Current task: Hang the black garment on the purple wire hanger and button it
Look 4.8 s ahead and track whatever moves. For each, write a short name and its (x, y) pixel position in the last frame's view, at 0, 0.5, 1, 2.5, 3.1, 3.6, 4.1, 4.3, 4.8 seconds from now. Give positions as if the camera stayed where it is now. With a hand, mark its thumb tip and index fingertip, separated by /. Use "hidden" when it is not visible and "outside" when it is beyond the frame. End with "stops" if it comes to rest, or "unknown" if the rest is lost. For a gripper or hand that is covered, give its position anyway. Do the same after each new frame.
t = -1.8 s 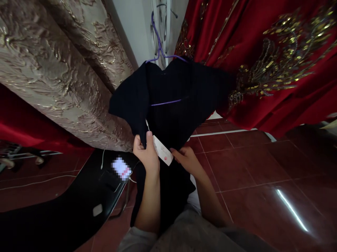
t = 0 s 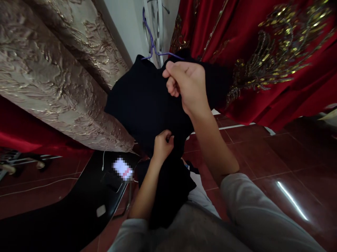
black garment: (166, 130) (166, 133) (167, 136) (160, 159) (167, 149) (177, 137) (176, 135) (181, 127) (166, 160)
purple wire hanger: (157, 63) (157, 63) (157, 63) (157, 63) (161, 64) (156, 58) (155, 54) (145, 43) (143, 102)
left hand: (172, 137)/(172, 140) (150, 73)/(150, 76) (141, 118)/(140, 122) (125, 123)/(125, 125) (133, 82)/(133, 77) (129, 81)/(129, 80) (129, 78)/(130, 85) (135, 69)/(129, 78) (155, 96)/(145, 105)
right hand: (166, 56)/(165, 79) (166, 97)/(170, 107) (172, 126)/(173, 134) (164, 100)/(161, 98) (194, 93)/(194, 82) unknown

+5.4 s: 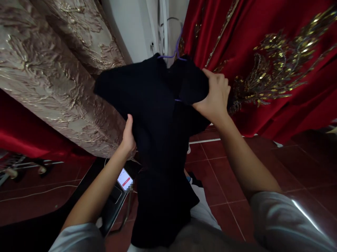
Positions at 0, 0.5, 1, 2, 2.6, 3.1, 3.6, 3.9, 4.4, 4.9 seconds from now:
black garment: (163, 140) (165, 145) (167, 143) (167, 140) (170, 140) (170, 145) (169, 147) (171, 149) (169, 166) (166, 176)
purple wire hanger: (175, 70) (170, 85) stops
left hand: (126, 114)/(139, 110) (138, 135)/(140, 134) (163, 152)/(162, 146) (171, 152)/(173, 149) (173, 148)/(168, 142) (173, 98)/(171, 98) unknown
right hand: (191, 99)/(202, 71) (181, 120)/(191, 100) (169, 148)/(175, 159) (173, 151)/(175, 153) (178, 94)/(179, 101) (174, 97)/(179, 107) (163, 133)/(168, 139) (184, 140)/(186, 146) (173, 139)/(174, 132) (173, 119)/(170, 120)

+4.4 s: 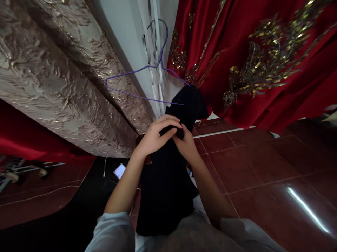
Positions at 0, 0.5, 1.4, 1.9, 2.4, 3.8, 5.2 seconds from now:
black garment: (167, 161) (165, 171) (168, 156) (175, 148) (178, 138) (158, 163) (160, 138)
purple wire hanger: (155, 80) (155, 80) (170, 81) (165, 72) (164, 68) (127, 122) (155, 79)
left hand: (175, 129)/(182, 128) (154, 136)/(151, 137) (133, 91)/(135, 90) (130, 80)/(131, 81) (134, 94)/(136, 93) (123, 112)/(121, 112) (155, 144)/(149, 140)
right hand: (170, 134)/(171, 127) (169, 114)/(166, 115) (182, 105)/(183, 108) (216, 81)/(218, 87) unknown

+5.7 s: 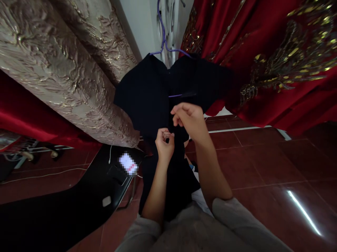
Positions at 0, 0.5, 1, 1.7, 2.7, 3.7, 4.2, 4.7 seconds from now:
black garment: (167, 126) (170, 124) (170, 124) (172, 124) (172, 128) (171, 134) (172, 161) (171, 158)
left hand: (172, 134)/(168, 133) (170, 135)/(160, 127) (168, 136)/(160, 130) (173, 136)/(167, 131) (172, 138)/(170, 134) (128, 93)/(130, 99) (172, 108)/(172, 109) (162, 107)/(164, 108)
right hand: (172, 111)/(171, 118) (172, 130)/(173, 137) (169, 135)/(169, 140) (173, 126)/(177, 131) (177, 108)/(175, 117) (162, 120)/(166, 126) (178, 124)/(185, 118) (173, 98)/(173, 105)

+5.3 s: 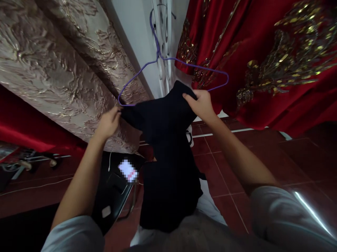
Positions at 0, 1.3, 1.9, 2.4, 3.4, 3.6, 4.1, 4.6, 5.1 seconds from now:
black garment: (168, 154) (183, 134) (178, 149) (160, 170) (169, 139) (170, 135) (171, 134) stops
purple wire hanger: (166, 77) (162, 62) (130, 76) (145, 126) (174, 72) stops
left hand: (122, 115)/(124, 115) (137, 79)/(135, 83) (135, 88)/(134, 90) (166, 111)/(162, 110) unknown
right hand: (183, 94)/(192, 102) (262, 59)/(238, 61) (205, 90)/(193, 100) (172, 120)/(170, 99) (180, 130)/(197, 108) (179, 142)/(182, 135) (175, 146)/(183, 147) (174, 149)/(179, 150) (176, 137)/(176, 143)

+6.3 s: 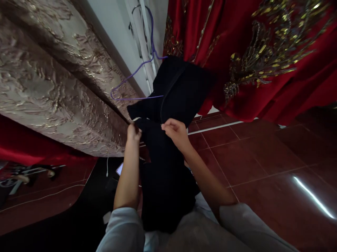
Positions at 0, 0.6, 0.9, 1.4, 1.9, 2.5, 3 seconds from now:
black garment: (167, 140) (165, 171) (167, 161) (168, 159) (171, 157) (170, 164) (171, 163)
purple wire hanger: (152, 74) (152, 74) (152, 74) (152, 74) (168, 74) (168, 75) (169, 77)
left hand: (139, 117)/(139, 120) (162, 119)/(171, 120) (150, 136)/(149, 135) (126, 118)/(126, 118) (126, 105)/(133, 98) (123, 105)/(127, 106) (170, 135)/(167, 134)
right hand: (163, 126)/(167, 133) (166, 121)/(168, 124) (168, 94)/(167, 98) (183, 92)/(191, 98) (184, 95)/(191, 102) (181, 97)/(189, 104) (181, 100)/(187, 106)

